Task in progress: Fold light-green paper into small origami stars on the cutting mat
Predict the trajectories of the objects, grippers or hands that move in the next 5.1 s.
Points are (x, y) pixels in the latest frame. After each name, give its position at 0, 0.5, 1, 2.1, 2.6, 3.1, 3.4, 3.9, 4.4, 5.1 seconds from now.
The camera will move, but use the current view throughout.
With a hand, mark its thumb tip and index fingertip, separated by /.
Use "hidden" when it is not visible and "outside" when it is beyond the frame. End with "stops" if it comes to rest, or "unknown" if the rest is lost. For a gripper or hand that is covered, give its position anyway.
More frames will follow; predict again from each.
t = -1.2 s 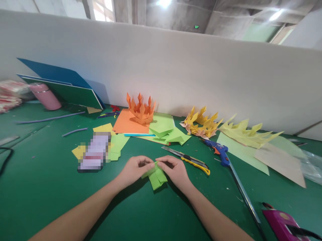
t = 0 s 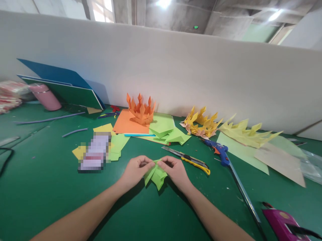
light-green folded origami paper: (156, 175) (158, 177) (158, 176) (156, 178) (156, 178) (156, 178) (156, 180) (156, 180) (156, 173) (156, 163)
left hand: (155, 163)/(153, 167) (156, 164)/(153, 168) (157, 166)/(153, 166) (156, 166)/(152, 167) (156, 168)/(152, 169) (156, 167)/(153, 168) (155, 168)/(154, 170) (155, 166)/(154, 167) (157, 163)/(155, 163) (153, 155)/(150, 155)
right hand: (157, 162)/(159, 166) (157, 162)/(158, 166) (158, 162)/(157, 165) (159, 165)/(161, 171) (158, 164)/(158, 168) (158, 165)/(158, 169) (159, 166)/(158, 169) (158, 165)/(159, 167) (157, 162)/(159, 165) (160, 161)/(164, 153)

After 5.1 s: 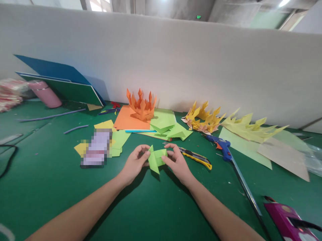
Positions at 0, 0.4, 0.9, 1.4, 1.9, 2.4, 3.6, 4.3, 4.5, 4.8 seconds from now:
left hand: (154, 150)/(151, 150) (156, 154)/(149, 156) (158, 160)/(154, 161) (156, 156)/(152, 157) (155, 156)/(151, 157) (156, 156)/(149, 159) (156, 157)/(152, 155) (155, 158)/(156, 158) stops
right hand: (161, 156)/(165, 149) (169, 151)/(171, 148) (159, 157)/(158, 158) (160, 157)/(158, 160) (160, 157)/(158, 160) (160, 158)/(158, 161) (160, 157)/(157, 157) (158, 160)/(158, 159) stops

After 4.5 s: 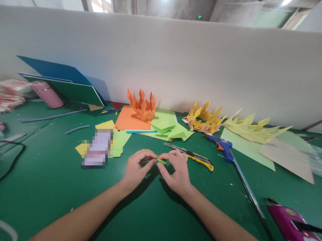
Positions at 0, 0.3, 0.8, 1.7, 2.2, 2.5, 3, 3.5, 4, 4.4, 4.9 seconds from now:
light-green folded origami paper: (160, 161) (160, 162) (156, 171) (152, 159) (152, 159) (150, 160) (152, 161) (151, 161) (152, 162) stops
left hand: (156, 160)/(157, 160) (156, 159)/(157, 160) (157, 158)/(156, 158) (158, 158)/(152, 150) (157, 159)/(152, 151) stops
right hand: (159, 162)/(158, 160) (160, 161)/(158, 160) (159, 160)/(158, 162) (159, 160)/(158, 154) (158, 160)/(156, 155) (159, 159)/(155, 158) (161, 160)/(157, 158) (162, 162)/(152, 161) (161, 158)/(157, 153) (158, 160)/(159, 164) (157, 161)/(161, 165)

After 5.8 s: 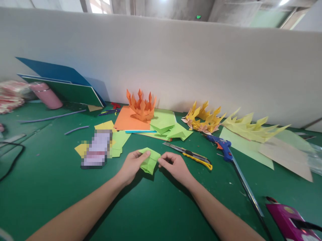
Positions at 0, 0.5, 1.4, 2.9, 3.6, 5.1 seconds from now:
light-green folded origami paper: (149, 161) (150, 160) (154, 164) (155, 164) (159, 166) (156, 158)
left hand: (154, 152)/(154, 157) (152, 149)/(153, 154) (156, 155)/(157, 155) (154, 157)/(148, 159) (154, 163)/(159, 159) (154, 156)/(155, 152)
right hand: (158, 159)/(160, 165) (157, 159)/(161, 164) (158, 158)/(163, 162) (163, 151)/(160, 157) (162, 153)/(162, 159) (160, 162)/(158, 157)

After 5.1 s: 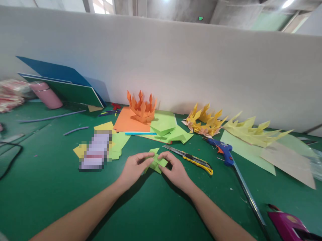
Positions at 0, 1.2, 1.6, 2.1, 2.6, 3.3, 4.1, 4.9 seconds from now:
light-green folded origami paper: (156, 161) (158, 166) (157, 167) (154, 166) (156, 166) (156, 166) (152, 162) (149, 158)
left hand: (154, 159)/(155, 154) (153, 164)/(159, 159) (154, 163)/(158, 162) (154, 165)/(149, 159) (154, 162)/(150, 155) (154, 165)/(149, 158) (155, 159)/(152, 163) (153, 154)/(148, 158)
right hand: (160, 165)/(158, 161) (159, 160)/(161, 161) (159, 162)/(160, 162) (157, 163)/(159, 161) (159, 164)/(160, 159) (158, 165)/(160, 160) (160, 163)/(163, 155) (155, 163)/(154, 160)

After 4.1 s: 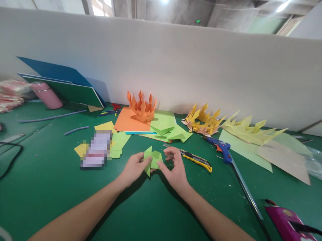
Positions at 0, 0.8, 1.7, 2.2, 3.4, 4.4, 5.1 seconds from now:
left hand: (156, 157)/(152, 161) (153, 152)/(149, 157) (153, 153)/(149, 158) (156, 159)/(154, 156) (154, 155)/(153, 146) (155, 163)/(151, 166) (156, 155)/(153, 157)
right hand: (160, 161)/(163, 154) (156, 162)/(155, 158) (154, 167)/(150, 171) (152, 167)/(151, 172) (155, 166)/(157, 156) (160, 163)/(158, 164) (161, 157)/(155, 161)

